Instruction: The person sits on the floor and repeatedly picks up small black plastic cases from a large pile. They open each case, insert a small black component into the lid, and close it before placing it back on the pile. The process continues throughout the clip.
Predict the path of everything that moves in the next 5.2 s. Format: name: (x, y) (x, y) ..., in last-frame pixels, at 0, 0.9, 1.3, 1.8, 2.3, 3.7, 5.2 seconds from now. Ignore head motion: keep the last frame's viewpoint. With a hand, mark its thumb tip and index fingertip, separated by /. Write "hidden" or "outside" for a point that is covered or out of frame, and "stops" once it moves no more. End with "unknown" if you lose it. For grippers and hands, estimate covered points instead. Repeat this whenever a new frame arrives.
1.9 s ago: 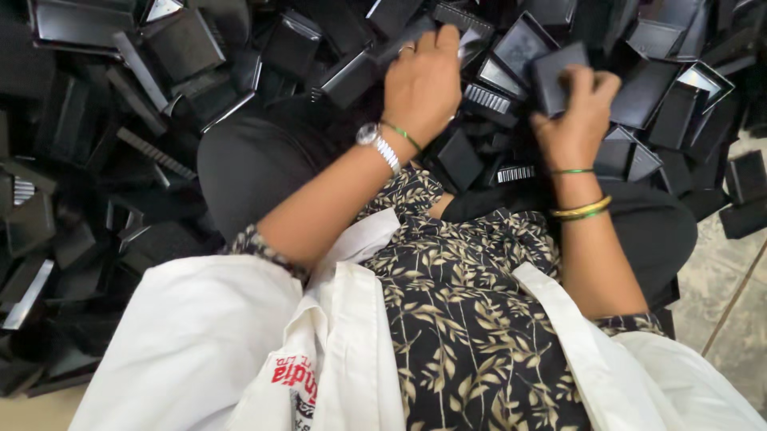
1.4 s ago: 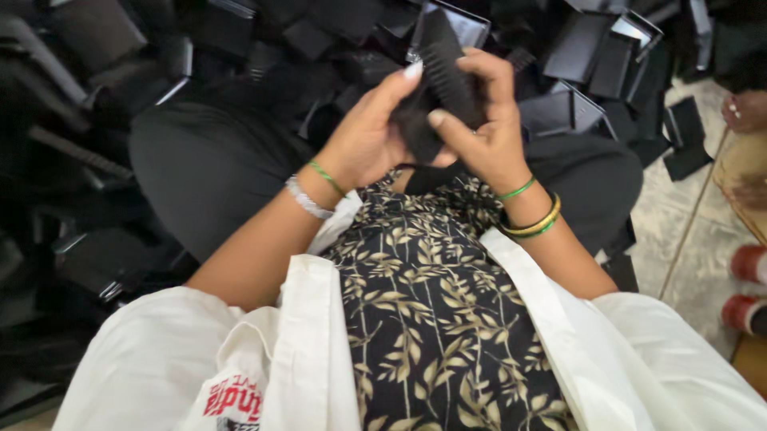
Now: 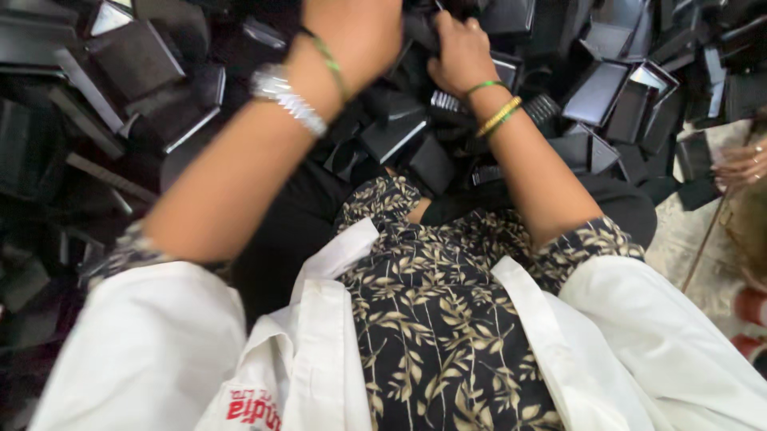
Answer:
black ribbed case half: (424, 26) (494, 134) (462, 172) (466, 142) hidden (459, 139) hidden
black plastic case lid: hidden (437, 174) (451, 212) hidden hidden hidden hidden
left hand: (379, 24)/(376, 16) (432, 149)/(458, 151) (438, 177)/(458, 159) (427, 171)/(440, 139) (376, 144)/(368, 148) (455, 161)/(436, 105) (264, 1)/outside
right hand: (433, 61)/(438, 22) (491, 185)/(502, 114) (465, 224)/(476, 153) (450, 186)/(479, 128) (570, 163)/(560, 165) (466, 176)/(462, 136) (394, 70)/(388, 26)

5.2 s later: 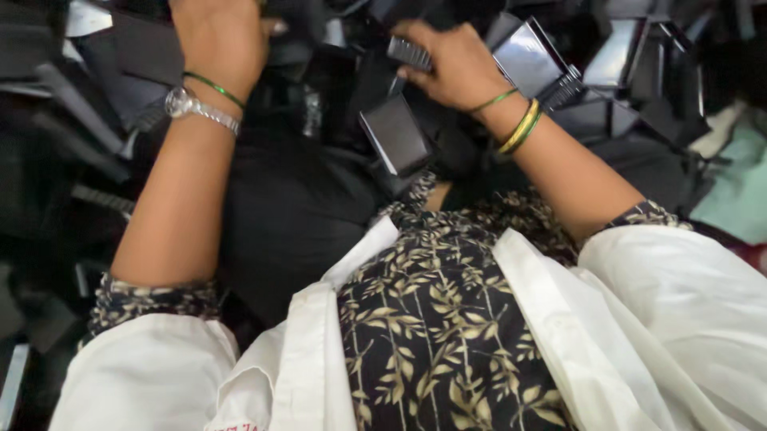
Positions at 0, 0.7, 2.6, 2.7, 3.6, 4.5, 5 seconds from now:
black ribbed case half: (410, 53) (479, 144) hidden hidden hidden hidden hidden
black ribbed case half: hidden (562, 105) (494, 90) (498, 95) (494, 136) (496, 110) hidden
black plastic case lid: hidden hidden hidden hidden (482, 151) (483, 124) hidden
left hand: (271, 11)/(248, 2) (456, 133)/(452, 90) unknown
right hand: (407, 74)/(401, 31) (477, 149)/(502, 118) (504, 129)/(503, 89) (487, 141)/(509, 98) (516, 159)/(502, 115) (497, 154)/(504, 91) unknown

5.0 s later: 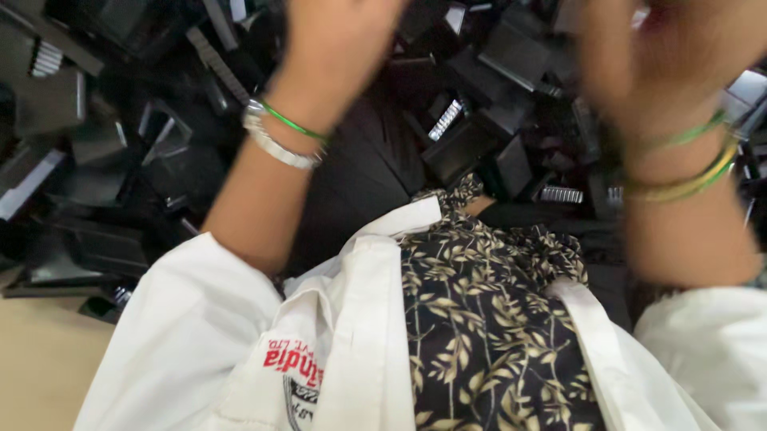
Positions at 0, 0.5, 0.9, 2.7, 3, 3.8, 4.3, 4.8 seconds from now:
black ribbed case half: hidden hidden hidden hidden hidden (614, 167) (548, 160) (539, 155)
black plastic case lid: hidden hidden hidden (480, 59) (486, 42) (530, 161) (495, 142) (488, 147)

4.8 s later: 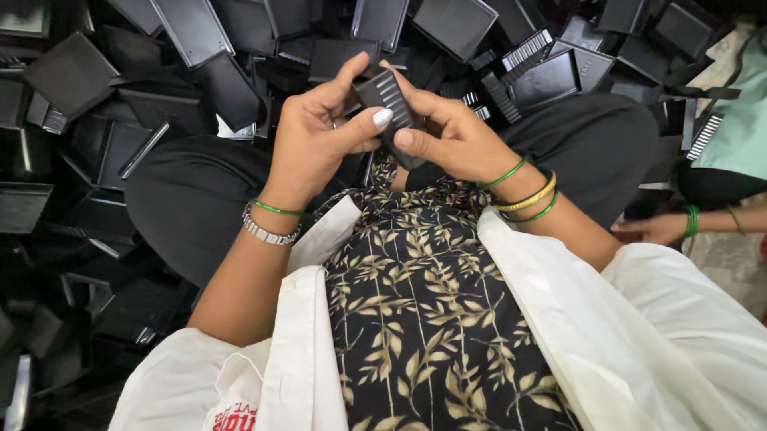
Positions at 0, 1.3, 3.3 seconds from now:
left hand: (375, 116)/(364, 60) outside unknown
right hand: (394, 143)/(381, 75) (440, 47)/outside (359, 21)/(370, 5)

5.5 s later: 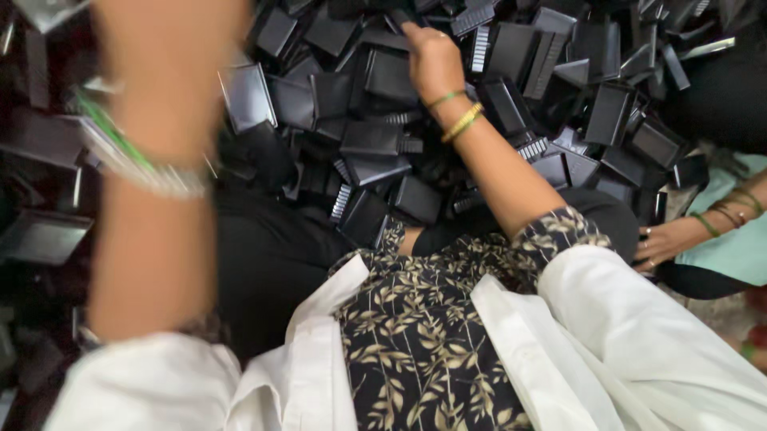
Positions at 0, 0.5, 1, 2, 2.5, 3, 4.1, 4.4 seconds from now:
black plastic case lid: hidden (270, 98) (316, 98) (393, 197) hidden hidden hidden hidden

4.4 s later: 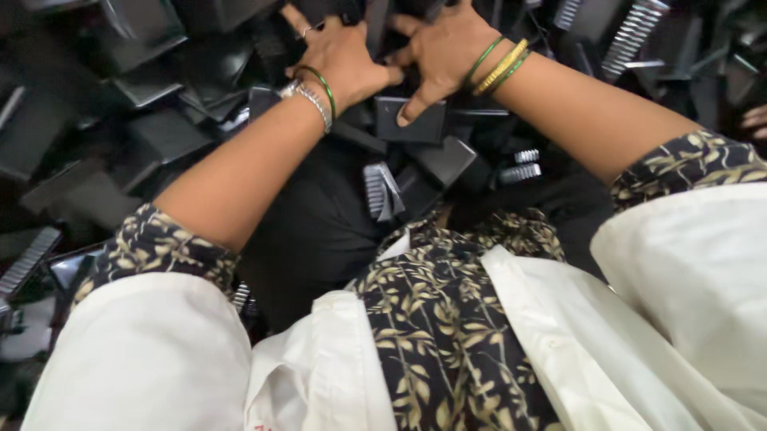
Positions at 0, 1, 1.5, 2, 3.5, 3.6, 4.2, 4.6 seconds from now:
black plastic case lid: hidden hidden hidden hidden (413, 176) (403, 175) (432, 204) (443, 190)
black ribbed case half: hidden hidden hidden hidden (448, 96) (428, 150) (466, 197) (491, 183)
left hand: (404, 79)/(370, 16) (259, 295)/(233, 262) (303, 251)/(293, 215) (266, 130)/(252, 89) (419, 180)/(408, 149) (420, 181)/(401, 135) (425, 181)/(445, 151) (439, 186)/(425, 140)
right hand: (409, 129)/(393, 65) (433, 239)/(409, 189) unknown

